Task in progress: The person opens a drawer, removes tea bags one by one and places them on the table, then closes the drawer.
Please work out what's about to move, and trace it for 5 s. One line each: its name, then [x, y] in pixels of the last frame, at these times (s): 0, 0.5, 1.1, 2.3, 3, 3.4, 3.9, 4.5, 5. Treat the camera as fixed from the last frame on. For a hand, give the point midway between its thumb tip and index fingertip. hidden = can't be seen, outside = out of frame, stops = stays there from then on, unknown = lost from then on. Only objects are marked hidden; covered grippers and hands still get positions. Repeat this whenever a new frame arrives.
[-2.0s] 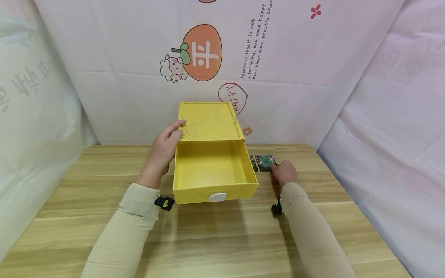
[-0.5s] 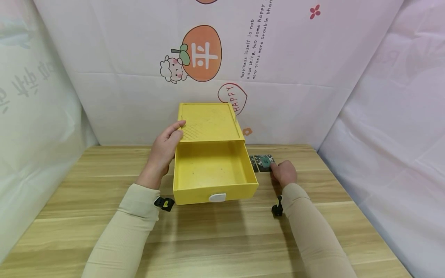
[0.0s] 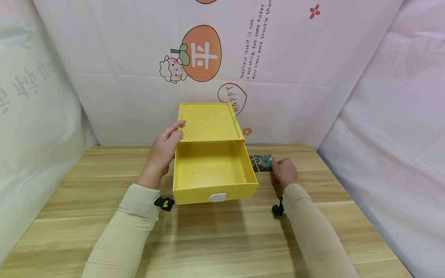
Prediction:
right hand: [277, 165] [276, 154] [276, 141] [261, 138] [247, 149] [246, 151] [242, 158] [234, 169] [225, 182]

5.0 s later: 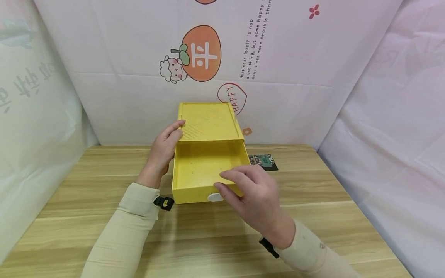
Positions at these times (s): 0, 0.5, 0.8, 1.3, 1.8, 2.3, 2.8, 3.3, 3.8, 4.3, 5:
yellow plastic drawer with white handle: [213, 173] [213, 173] [213, 172] [213, 173] [213, 172] [213, 171] [212, 168] [213, 163] [212, 160] [211, 157] [211, 155]
right hand: [223, 181] [217, 190] [216, 192] [215, 195] [214, 197] [214, 195] [215, 191] [215, 185] [214, 182] [214, 179] [213, 176]

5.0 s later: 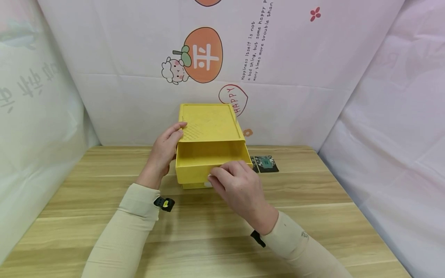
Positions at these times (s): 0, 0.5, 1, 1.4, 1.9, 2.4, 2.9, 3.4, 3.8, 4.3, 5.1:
yellow plastic drawer with white handle: [213, 156] [212, 154] [212, 152] [212, 150] stops
right hand: [214, 176] [214, 174] [213, 170] [214, 166] [213, 163] [212, 161] [212, 158] [211, 156] [212, 154] stops

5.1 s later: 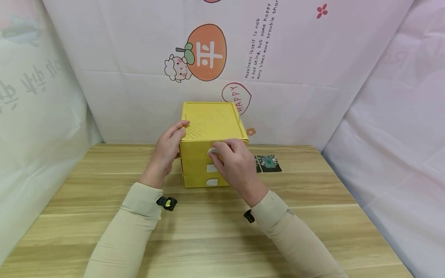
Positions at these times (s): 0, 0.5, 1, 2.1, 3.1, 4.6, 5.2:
right hand: [216, 151] [213, 164] [213, 168] [213, 168] [214, 173] [215, 184] [215, 186]

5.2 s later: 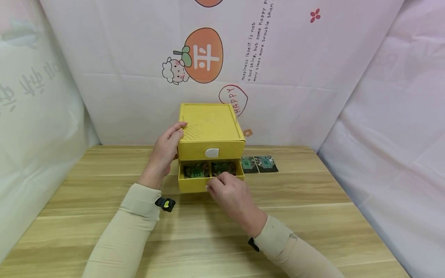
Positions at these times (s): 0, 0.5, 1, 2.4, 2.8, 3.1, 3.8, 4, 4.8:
yellow plastic drawer with white handle: [211, 175] [211, 177] [212, 180] [212, 185] [212, 187] [213, 188] [213, 191] stops
right hand: [213, 186] [213, 189] [214, 193] [215, 203] [215, 206] [215, 208] [216, 212] [217, 213] [216, 217]

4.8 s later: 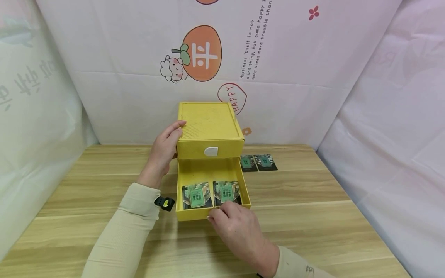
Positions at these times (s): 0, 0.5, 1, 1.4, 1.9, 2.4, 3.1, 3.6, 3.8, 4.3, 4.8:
right hand: [215, 215] [215, 217] [214, 215] [219, 198] [224, 180] [225, 178] [226, 188] [228, 193] stops

